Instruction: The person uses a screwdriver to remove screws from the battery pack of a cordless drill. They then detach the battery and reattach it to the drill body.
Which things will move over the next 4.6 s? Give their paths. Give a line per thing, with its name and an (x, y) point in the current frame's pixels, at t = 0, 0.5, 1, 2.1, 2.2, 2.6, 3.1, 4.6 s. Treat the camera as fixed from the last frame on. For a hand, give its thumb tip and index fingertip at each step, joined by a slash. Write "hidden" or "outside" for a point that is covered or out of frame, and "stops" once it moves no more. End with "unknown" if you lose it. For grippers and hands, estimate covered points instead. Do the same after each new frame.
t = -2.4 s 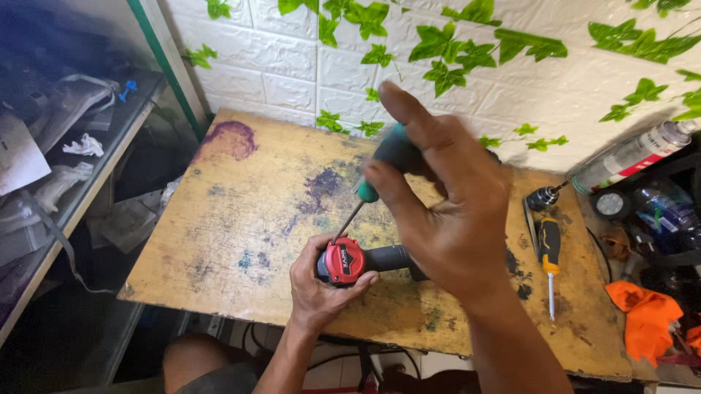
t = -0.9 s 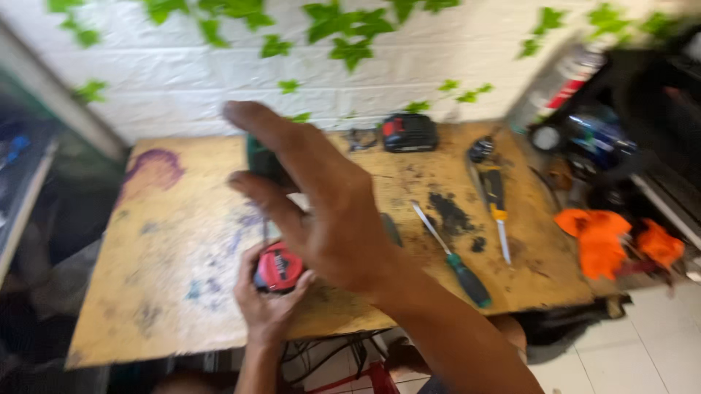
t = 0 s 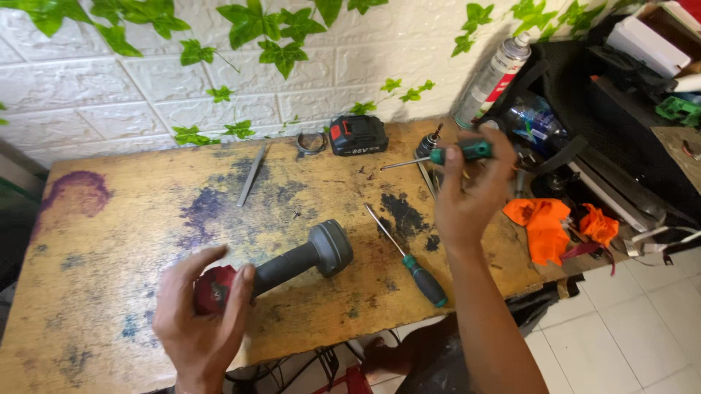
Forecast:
red and grey cordless drill: (274, 271) (272, 273) (263, 276) (255, 281) (257, 280) (260, 278) (259, 280) (269, 277)
green and black screwdriver: (444, 155) (346, 179) (320, 191) (196, 212) (206, 215) (211, 218) (175, 219) (175, 208)
left hand: (245, 270)/(219, 250) (243, 256)/(214, 225) (230, 261)/(227, 254) (226, 266)/(219, 264) (230, 266)/(222, 265) (230, 266)/(224, 264) (232, 269)/(223, 266) (230, 255)/(234, 248)
right hand: (457, 151)/(481, 132) (386, 163)/(414, 130) (355, 172)/(385, 132) (203, 200)/(198, 121) (214, 203)/(214, 128) (226, 210)/(228, 144) (183, 189)/(155, 114) (141, 161)/(113, 94)

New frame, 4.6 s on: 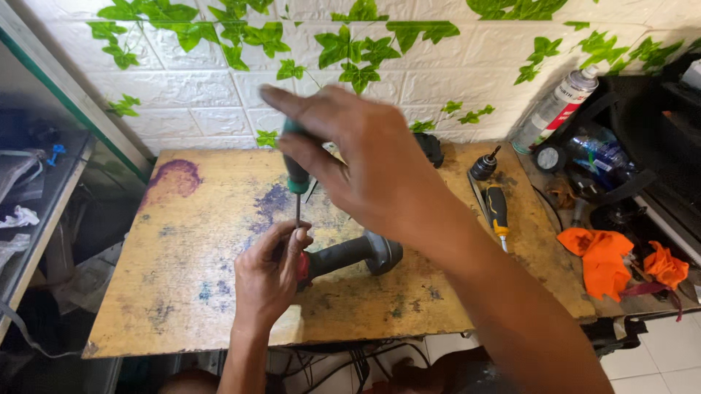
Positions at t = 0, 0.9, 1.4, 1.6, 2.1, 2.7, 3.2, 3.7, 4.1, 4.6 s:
red and grey cordless drill: (333, 258) (335, 260) (335, 259) (329, 260) (322, 259) (322, 264) (322, 265) (320, 266) (320, 266) (315, 263)
left hand: (305, 234)/(307, 229) (300, 230)/(307, 231) (300, 235)/(308, 233) (309, 248)/(298, 227) (322, 270)/(274, 226) (319, 273)/(287, 244) stops
right hand: (283, 139)/(273, 91) (239, 132)/(298, 130) (260, 153)/(237, 96) (259, 148)/(291, 128) (270, 140)/(281, 101) (275, 142)/(282, 99) (275, 153)/(295, 106) (293, 146)/(286, 94) (289, 147)/(283, 101) (265, 147)/(291, 119)

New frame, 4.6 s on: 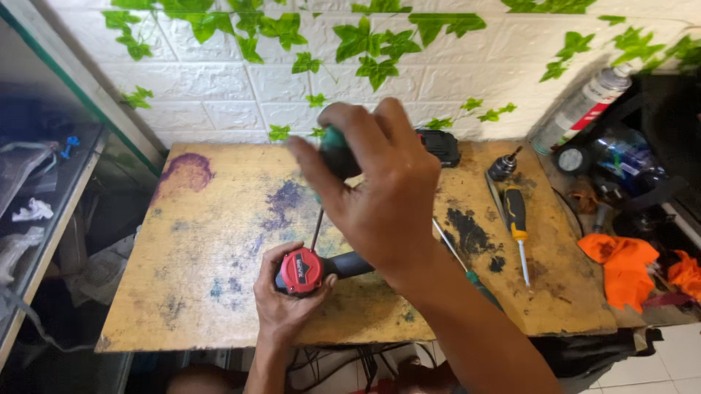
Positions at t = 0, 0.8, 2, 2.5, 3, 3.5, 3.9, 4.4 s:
red and grey cordless drill: (329, 268) (336, 273) (317, 279) (335, 277) (324, 278) (330, 276) (332, 271) (325, 274)
green and black screwdriver: (331, 175) (328, 188) (317, 174) (342, 197) (347, 188) (347, 193) (348, 191) (345, 186)
right hand: (289, 154)/(317, 124) (328, 157)/(323, 110) (351, 136)/(305, 144) (322, 168)/(350, 150) (306, 182)/(334, 145) (318, 178)/(344, 140) (323, 165)/(340, 142) (308, 180)/(332, 145)

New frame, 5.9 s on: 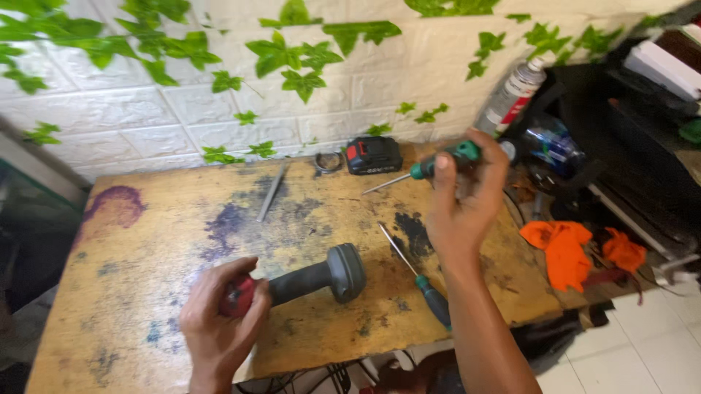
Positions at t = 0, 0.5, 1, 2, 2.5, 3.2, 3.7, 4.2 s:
red and grey cordless drill: (290, 285) (279, 286) (280, 287) (280, 288) (282, 285) (276, 261) (279, 249) (272, 251)
green and black screwdriver: (427, 167) (313, 200) (296, 211) (279, 207) (248, 203) (405, 301) (399, 311) (407, 297)
left hand: (261, 279)/(252, 261) (229, 275)/(238, 260) (235, 276)/(241, 270) (241, 278)/(243, 275) (254, 280)/(243, 271) (242, 239)/(238, 244) (241, 229)/(240, 235) (316, 340)/(310, 304)
right hand: (442, 157)/(463, 134) (348, 180)/(366, 143) (328, 185)/(352, 139) (303, 176)/(325, 124) (247, 176)/(268, 124) (441, 306)/(474, 271) (429, 304)/(446, 281) (447, 293)/(459, 270)

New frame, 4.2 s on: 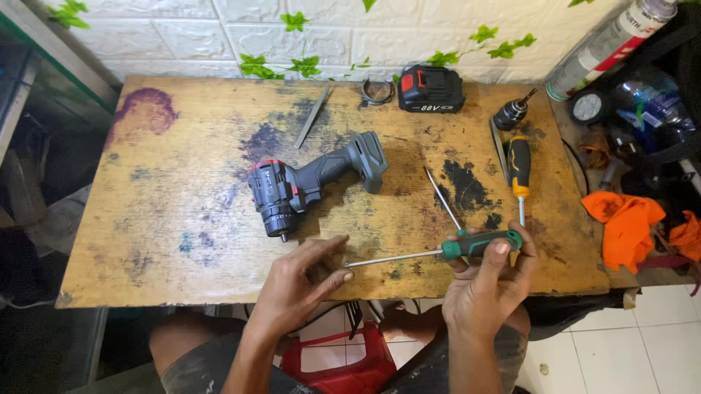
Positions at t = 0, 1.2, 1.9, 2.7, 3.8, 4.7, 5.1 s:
red and grey cordless drill: (312, 178) (312, 178) (312, 178) (311, 181) (329, 229) (308, 220) (309, 218)
green and black screwdriver: (451, 250) (431, 251) (397, 232) (460, 220) (427, 220) (355, 197) (341, 167)
left hand: (349, 276)/(346, 240) (344, 270)/(340, 270) (345, 259)/(335, 255) (302, 179)/(261, 174) (326, 247)/(282, 210) (330, 241)/(310, 233) (326, 232)/(307, 227)
right hand: (503, 252)/(517, 230) (449, 245)/(491, 221) (406, 238)/(449, 194) (499, 219)/(550, 195) (467, 220)/(553, 165) (317, 212)/(385, 139) (317, 181)/(356, 97)

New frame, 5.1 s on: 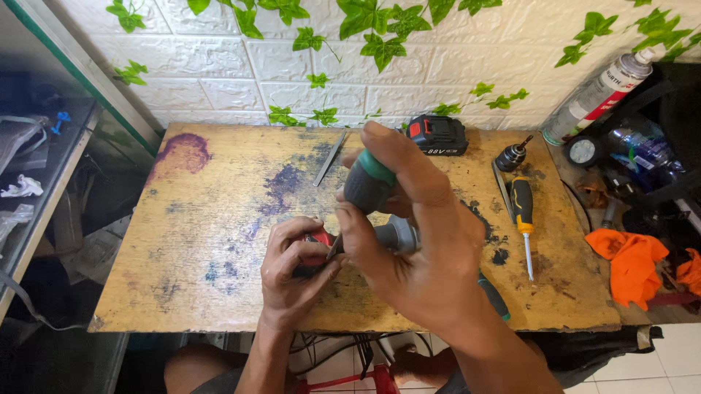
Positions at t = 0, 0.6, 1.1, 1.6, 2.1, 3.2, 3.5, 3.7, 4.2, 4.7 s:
red and grey cordless drill: (329, 243) (344, 242) (342, 242) (339, 244) (320, 246) (323, 253) (331, 248) (322, 250) (337, 245) (341, 247)
green and black screwdriver: (364, 195) (365, 192) (340, 185) (336, 184) (334, 185) (348, 193) (329, 189) (329, 191) (350, 189) (346, 199)
left hand: (343, 257)/(326, 252) (336, 254)/(327, 253) (339, 252)/(325, 248) (331, 252)/(328, 247) (335, 253)/(328, 246) (337, 258)/(315, 230) stops
right hand: (344, 207)/(377, 143) (349, 185)/(381, 127) (350, 166)/(345, 97) (336, 162)/(332, 91) (292, 185)/(311, 103) (295, 179)/(325, 119) (310, 189)/(321, 132) (307, 198)/(317, 133) (329, 185)/(346, 121) (346, 183)/(347, 113)

